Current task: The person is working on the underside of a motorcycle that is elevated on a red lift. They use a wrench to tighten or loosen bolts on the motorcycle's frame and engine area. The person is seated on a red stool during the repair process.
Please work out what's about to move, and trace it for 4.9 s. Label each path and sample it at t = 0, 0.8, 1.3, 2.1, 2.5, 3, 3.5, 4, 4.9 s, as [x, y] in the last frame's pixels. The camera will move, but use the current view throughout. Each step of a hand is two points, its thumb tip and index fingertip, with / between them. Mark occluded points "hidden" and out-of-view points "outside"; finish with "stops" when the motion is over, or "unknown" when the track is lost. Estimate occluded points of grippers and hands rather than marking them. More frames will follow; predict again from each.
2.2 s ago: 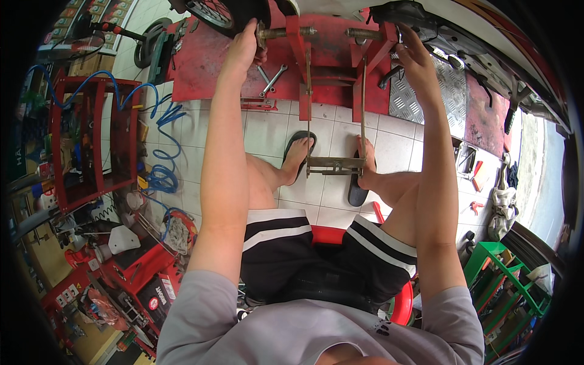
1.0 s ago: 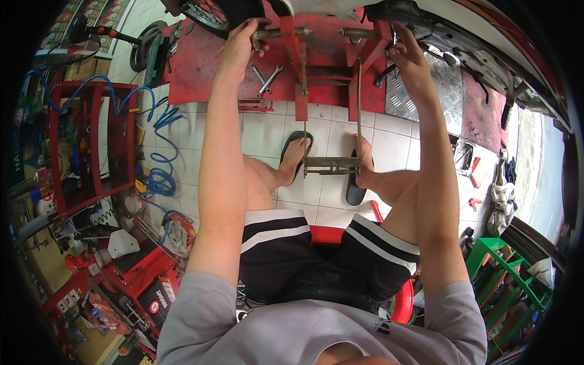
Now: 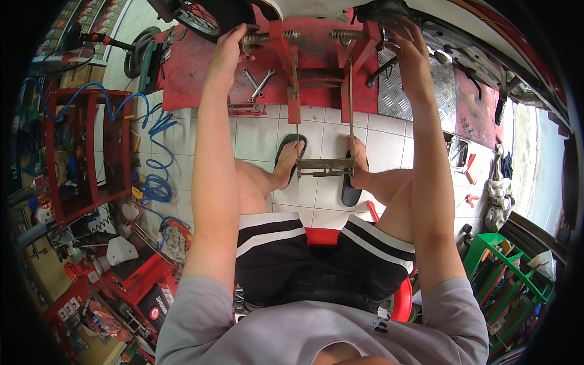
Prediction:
left hand: [243, 25]/[257, 29] [227, 26]/[246, 39] [225, 26]/[242, 37] [232, 26]/[249, 40] [226, 25]/[244, 40] [222, 27]/[240, 40] [220, 26]/[238, 35] [223, 25]/[241, 41] [221, 26]/[241, 39]
right hand: [399, 36]/[394, 15] [389, 39]/[386, 21] stops

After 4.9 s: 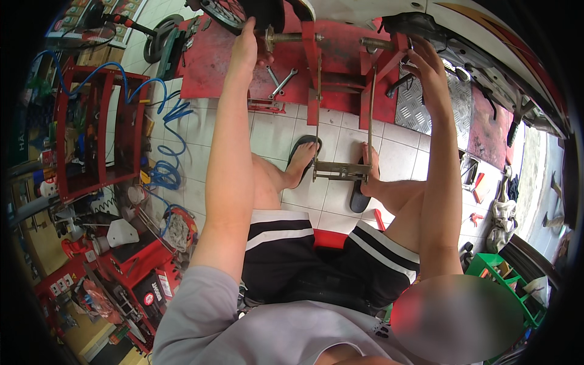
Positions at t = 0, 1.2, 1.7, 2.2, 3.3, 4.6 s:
left hand: [252, 20]/[270, 35] [269, 19]/[282, 25] [265, 19]/[280, 36] [249, 22]/[269, 33] [243, 24]/[263, 32] [256, 22]/[271, 31]
right hand: [411, 51]/[409, 35] [400, 51]/[400, 35] stops

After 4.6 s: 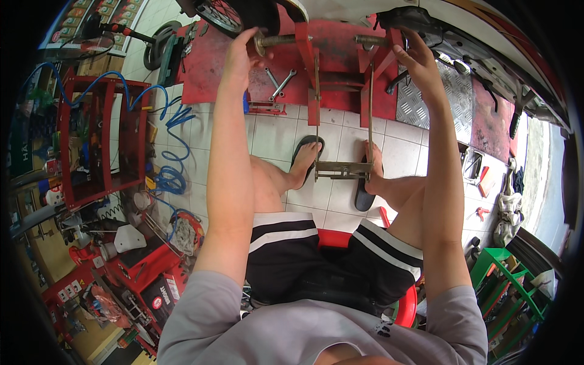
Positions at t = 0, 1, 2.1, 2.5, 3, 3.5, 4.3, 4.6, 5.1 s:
left hand: [249, 27]/[264, 35] [244, 28]/[261, 39] [240, 27]/[259, 39] [244, 30]/[260, 44] [250, 28]/[265, 33] [256, 32]/[265, 39] [282, 45]/[283, 33] [283, 43]/[285, 30] [281, 44]/[285, 29]

